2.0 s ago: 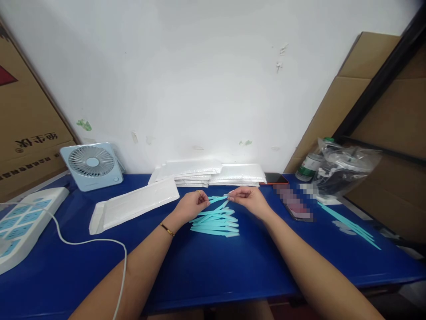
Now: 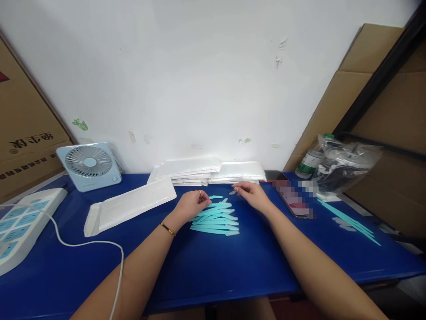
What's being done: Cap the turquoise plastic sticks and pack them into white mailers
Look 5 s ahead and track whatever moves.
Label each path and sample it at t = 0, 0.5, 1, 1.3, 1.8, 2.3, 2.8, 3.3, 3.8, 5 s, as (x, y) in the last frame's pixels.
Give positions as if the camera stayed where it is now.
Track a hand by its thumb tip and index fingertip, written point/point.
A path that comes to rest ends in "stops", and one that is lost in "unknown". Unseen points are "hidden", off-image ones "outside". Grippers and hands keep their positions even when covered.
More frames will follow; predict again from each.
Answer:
white padded mailer: (131, 205) (131, 205) (131, 205) (131, 205) (131, 205) (131, 205) (131, 205) (131, 205) (131, 205) (187, 185)
bunch of turquoise sticks: (216, 220) (216, 220) (216, 220) (216, 220) (214, 220) (211, 216) (214, 218) (206, 204) (214, 212) (236, 192)
clear plastic cap: (233, 193) (223, 198) (225, 200) hidden hidden hidden hidden hidden hidden hidden
left hand: (210, 201)/(208, 202) (206, 199)/(206, 200) (205, 202)/(207, 200) (205, 201)/(208, 201) (205, 201)/(208, 201) (208, 228)/(208, 214) (209, 223)/(210, 217) (222, 202)/(216, 208) (228, 238)/(220, 230) unknown
right hand: (234, 191)/(231, 189) (228, 198)/(225, 196) (232, 200)/(227, 199) (228, 200)/(222, 200) (217, 213)/(212, 195) (212, 224)/(210, 214) (222, 224)/(216, 216) (185, 182)/(187, 178) (208, 214)/(204, 214) (222, 190)/(230, 195)

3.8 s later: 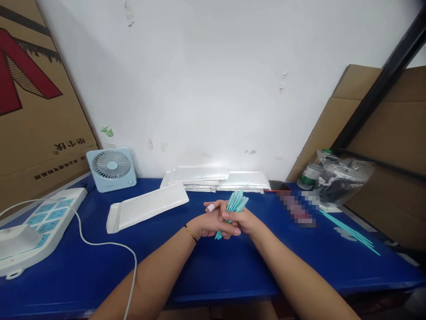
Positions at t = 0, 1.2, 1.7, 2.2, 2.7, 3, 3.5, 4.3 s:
white padded mailer: (148, 206) (201, 190) (210, 198) (211, 194) (214, 201) (222, 192) (241, 207) (242, 175)
bunch of turquoise sticks: (230, 213) (247, 197) (249, 199) (261, 165) hidden hidden hidden hidden
right hand: (225, 214)/(221, 215) (234, 195)/(242, 200) (239, 193)/(244, 196) (253, 154)/(248, 162) (214, 161)/(213, 160) (220, 189)/(235, 160) (255, 207)/(247, 196) (258, 171)/(260, 172)

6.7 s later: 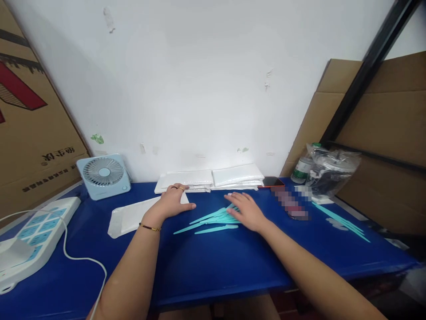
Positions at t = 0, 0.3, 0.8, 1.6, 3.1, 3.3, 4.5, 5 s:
white padded mailer: (138, 214) (158, 213) stops
bunch of turquoise sticks: (215, 220) (228, 216) (231, 218) stops
left hand: (194, 209)/(189, 189) (214, 214)/(215, 207) (212, 214)/(210, 215) (221, 208)/(219, 208) (209, 202)/(210, 198) (213, 203)/(215, 199) (203, 209)/(203, 210) (213, 203)/(212, 203)
right hand: (230, 211)/(225, 197) (239, 203)/(234, 196) (230, 207)/(227, 205) (234, 210)/(234, 207) (242, 199)/(241, 198) (244, 210)/(242, 207) (226, 202)/(223, 199) (238, 195)/(238, 195)

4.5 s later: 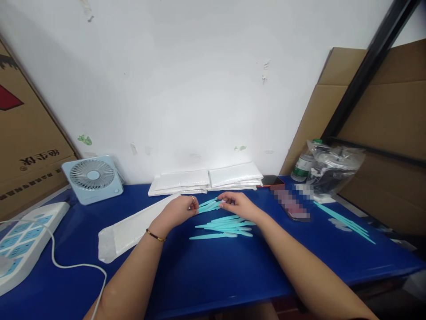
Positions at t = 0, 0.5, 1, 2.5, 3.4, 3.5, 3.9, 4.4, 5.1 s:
turquoise plastic stick: hidden hidden hidden (217, 224) (221, 220) (221, 216) (211, 205) hidden hidden
turquoise plastic stick: hidden hidden hidden hidden hidden hidden (236, 224) (223, 214) (219, 210)
left hand: (197, 213)/(197, 213) (208, 205)/(208, 205) (212, 203)/(214, 199) (214, 205)/(211, 216) (215, 221)/(212, 220) (213, 215)/(211, 216) (207, 208)/(208, 202) (217, 211)/(215, 216) (216, 216)/(214, 213)
right hand: (221, 205)/(219, 201) (235, 197)/(235, 196) (243, 215)/(243, 214) (238, 207)/(237, 207) (232, 220)/(232, 220) (234, 215)/(234, 216) (248, 217)/(247, 214) (239, 213)/(236, 212) (243, 213)/(243, 211)

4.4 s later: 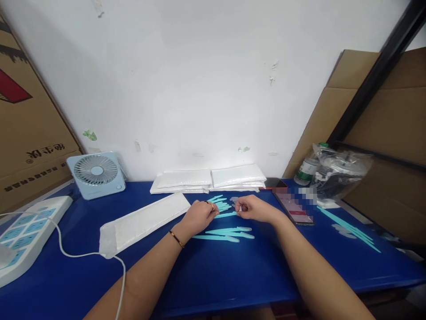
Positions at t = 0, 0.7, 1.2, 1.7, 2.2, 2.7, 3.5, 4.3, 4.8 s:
turquoise plastic stick: hidden (230, 234) (230, 234) (229, 230) (218, 213) (220, 215) hidden hidden hidden
turquoise plastic stick: (215, 237) (215, 237) (215, 237) (215, 237) (215, 237) (222, 219) (218, 216) hidden hidden
turquoise plastic stick: hidden hidden hidden hidden hidden hidden (219, 210) (220, 212) (219, 235)
left hand: (219, 212)/(218, 217) (219, 217)/(216, 214) (211, 209)/(208, 210) (219, 229)/(217, 228) (208, 215)/(208, 210) (214, 221)/(211, 222) (211, 210)/(209, 212) (215, 216)/(212, 218) (210, 218)/(209, 218)
right hand: (241, 214)/(239, 213) (246, 215)/(245, 213) (244, 205)/(244, 205) (249, 236)/(245, 232) (245, 205)/(245, 206) (233, 221)/(234, 222) (243, 210)/(240, 210) (232, 212)/(229, 213) (254, 214)/(248, 212)

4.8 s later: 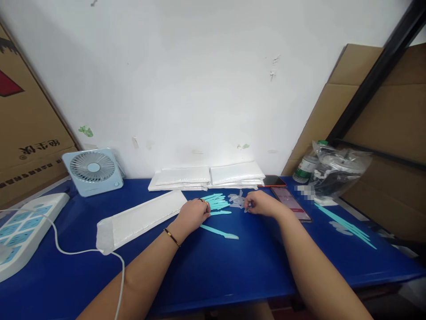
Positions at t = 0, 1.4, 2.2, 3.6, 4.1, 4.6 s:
left hand: (208, 215)/(207, 215) (206, 205)/(207, 208) (209, 215)/(210, 217) (207, 211)/(206, 214) (205, 211)/(207, 214) (210, 213)/(210, 215)
right hand: (252, 211)/(246, 209) (242, 206)/(239, 209) (237, 215)/(237, 215) (240, 211)/(239, 208) (236, 210)/(236, 209) (231, 214)/(231, 212)

